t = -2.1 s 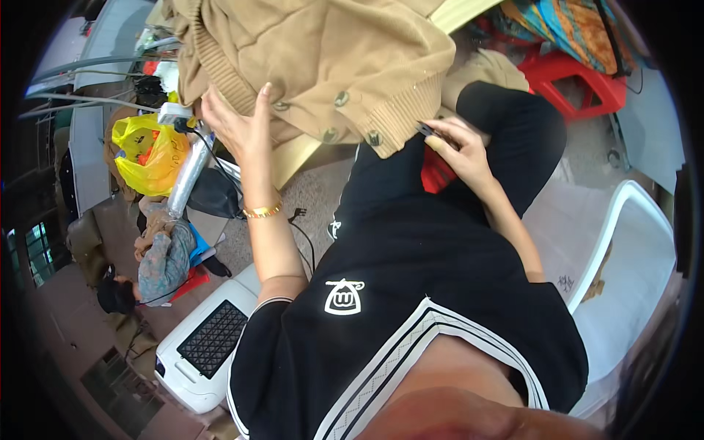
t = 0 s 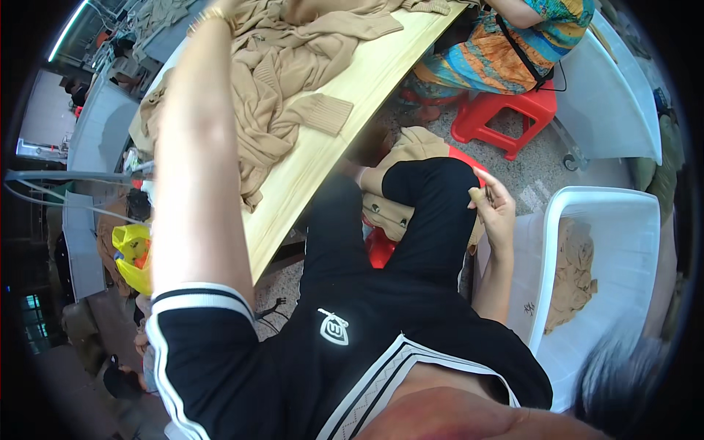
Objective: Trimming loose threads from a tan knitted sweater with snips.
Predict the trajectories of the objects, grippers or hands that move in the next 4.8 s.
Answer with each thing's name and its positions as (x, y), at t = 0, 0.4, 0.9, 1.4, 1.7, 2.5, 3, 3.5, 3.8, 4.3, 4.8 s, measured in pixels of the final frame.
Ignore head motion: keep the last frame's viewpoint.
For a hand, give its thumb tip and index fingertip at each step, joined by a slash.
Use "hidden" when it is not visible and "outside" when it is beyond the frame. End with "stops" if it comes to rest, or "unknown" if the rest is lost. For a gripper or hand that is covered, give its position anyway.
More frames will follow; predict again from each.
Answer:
small metal thread snips: (484, 191) (484, 203) (461, 188) (403, 192) (393, 199) (343, 211) (385, 218) (294, 195) (273, 185) (263, 184) (268, 182)
tan knitted button cardigan: (280, 60) (302, 50) (236, 111) (276, 187) (284, 171) (273, 150) (294, 188) (267, 218) (261, 214) stops
left hand: outside (298, 43)/(297, 40) (158, 75)/(168, 60) (251, 204)/(247, 196) (220, 133)/(222, 130) (212, 122)/(214, 114) (264, 194)/(268, 171) (264, 201)/(251, 185) (261, 201)/(251, 183) (275, 190)/(263, 170) (277, 189)/(267, 170)
right hand: (469, 191)/(473, 169) (467, 200)/(471, 178) (442, 187)/(441, 165) (395, 201)/(378, 178) (386, 207)/(367, 183) (346, 222)/(333, 202) (376, 226)/(357, 203) (294, 208)/(276, 181) (281, 190)/(261, 173) (276, 179)/(255, 178) (281, 177)/(261, 174)

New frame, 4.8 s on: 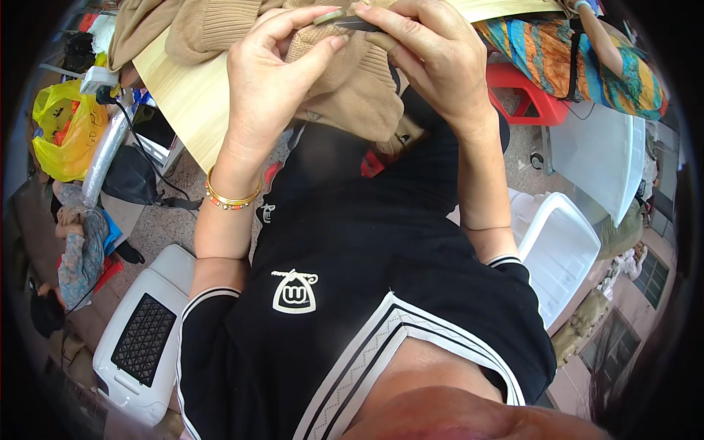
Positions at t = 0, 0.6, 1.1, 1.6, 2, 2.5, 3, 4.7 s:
small metal thread snips: (359, 24) (365, 28) (378, 24) (430, 42) hidden hidden hidden (380, 69)
tan knitted button cardigan: (341, 66) (351, 71) (355, 67) (352, 76) (353, 72) (360, 68) (352, 78) (356, 87)
left hand: (330, 42)/(329, 10) (349, 46)/(353, 16) (349, 38)/(341, 12) (352, 21)/(364, 13) (331, 28)/(345, 14) (348, 22)/(356, 15) (333, 64)/(337, 55) (336, 57)/(342, 43)
right hand: (377, 29)/(366, 8) (385, 28)/(369, 8) (404, 34)/(390, 8) (393, 34)/outside (386, 35)/(379, 19) (379, 27)/(367, 34) (438, 9)/(431, 16) (380, 85)/(392, 48)

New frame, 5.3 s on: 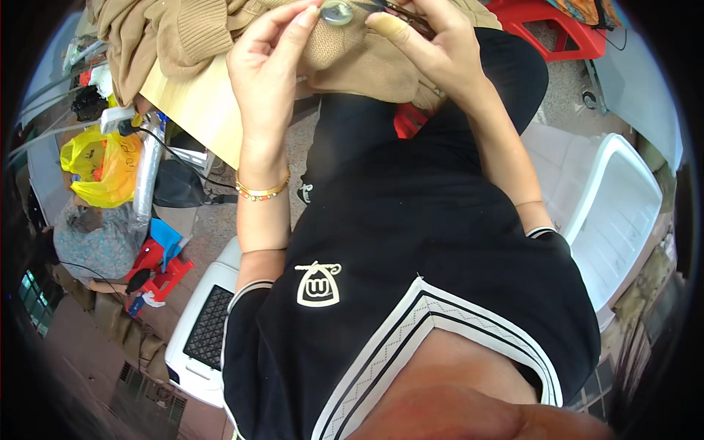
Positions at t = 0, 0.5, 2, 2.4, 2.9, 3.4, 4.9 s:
small metal thread snips: (391, 10) hidden (383, 40) (364, 39) (353, 31) (348, 30) hidden
left hand: (300, 17)/outside (287, 32)/(299, 12) (303, 58)/(316, 31) (295, 42)/(300, 18) (305, 36)/(317, 14) (304, 34)/(316, 17) (270, 67)/(292, 38)
right hand: (365, 17)/outside outside (375, 50)/(369, 21) (375, 50)/(368, 22) (360, 41)/(350, 9) (365, 41)/(353, 11) outside

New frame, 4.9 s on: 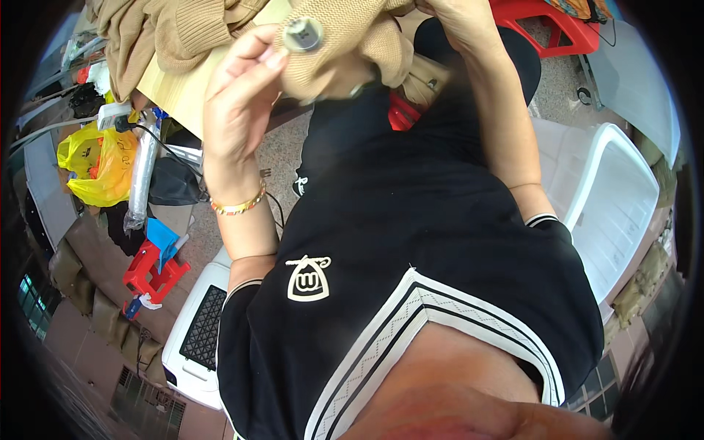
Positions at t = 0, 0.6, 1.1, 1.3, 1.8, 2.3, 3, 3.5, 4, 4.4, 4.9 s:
small metal thread snips: hidden hidden (421, 17) (402, 21) hidden hidden (388, 64) (382, 82) (385, 61) (378, 71) (373, 77)
tan knitted button cardigan: (336, 44) (342, 37) (341, 44) (339, 47) (370, 42) (369, 36) (339, 52) (347, 64) (352, 62) (352, 61) (363, 64)
left hand: (270, 56)/(291, 29) (317, 45)/(316, 17) (289, 33)/(302, 21) (328, 17)/outside (329, 50)/(336, 31) (355, 47)/(355, 15) (333, 68)/(335, 46) (339, 68)/(342, 57) (338, 65)/(335, 58) (340, 69)/(335, 62) (342, 64)/(339, 58)
right hand: outside outside (378, 27)/outside (362, 40)/(360, 25) outside (404, 3)/(398, 6) (374, 78)/(371, 46) (386, 87)/(382, 69) (382, 71)/(380, 44) (389, 83)/(379, 54) (381, 77)/(378, 67)

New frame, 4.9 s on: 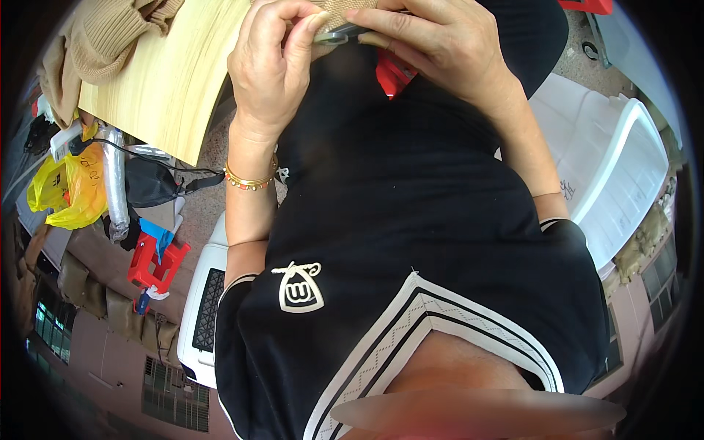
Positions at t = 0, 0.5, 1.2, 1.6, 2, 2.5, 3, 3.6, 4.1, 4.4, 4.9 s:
small metal thread snips: (352, 30) outside outside outside outside outside outside outside outside outside (443, 77)
tan knitted button cardigan: (336, 13) (311, 29) outside outside outside outside outside outside outside outside (277, 20)
left hand: (306, 17)/(302, 9) (264, 48)/(272, 26) (233, 11)/outside outside (285, 7)/outside outside outside outside (140, 94)/(119, 61) (119, 108)/(111, 104) (130, 112)/(120, 110)
right hand: (364, 29)/(359, 15) (376, 9)/outside outside outside outside outside outside outside outside outside (447, 59)/(446, 42)

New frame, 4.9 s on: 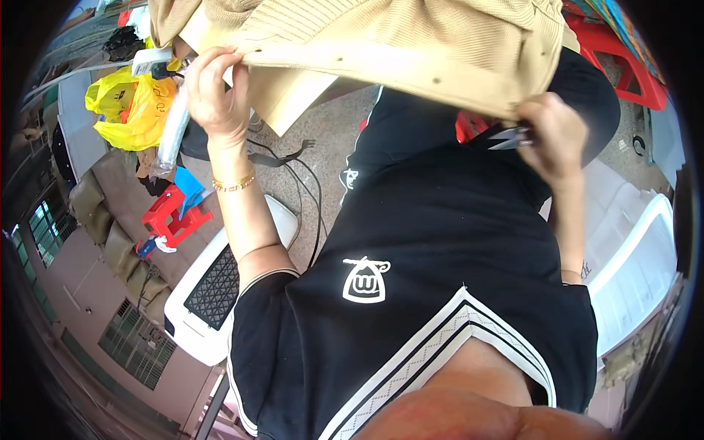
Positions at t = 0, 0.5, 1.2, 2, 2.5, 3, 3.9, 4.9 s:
small metal thread snips: (513, 137) (472, 100) (316, 40) (318, 39) (313, 40) (332, 50) (369, 72) hidden
tan knitted button cardigan: (407, 44) (402, 46) (400, 47) (406, 55) (409, 58) (384, 65) (389, 72) (385, 73)
left hand: (242, 58)/(239, 52) (283, 50)/(278, 36) (287, 48)/(278, 45) (289, 49)/(284, 42) (282, 49)/(274, 45) (330, 94)/(336, 87) (347, 86)/(361, 82) (350, 84)/(361, 83)
right hand: (519, 124)/(523, 110) (472, 104)/(456, 61) (331, 51)/(314, 32) (329, 45)/(325, 31) (329, 45)/(322, 33) (383, 33)/(359, 3) (378, 83)/(366, 60) (412, 64)/(399, 36)

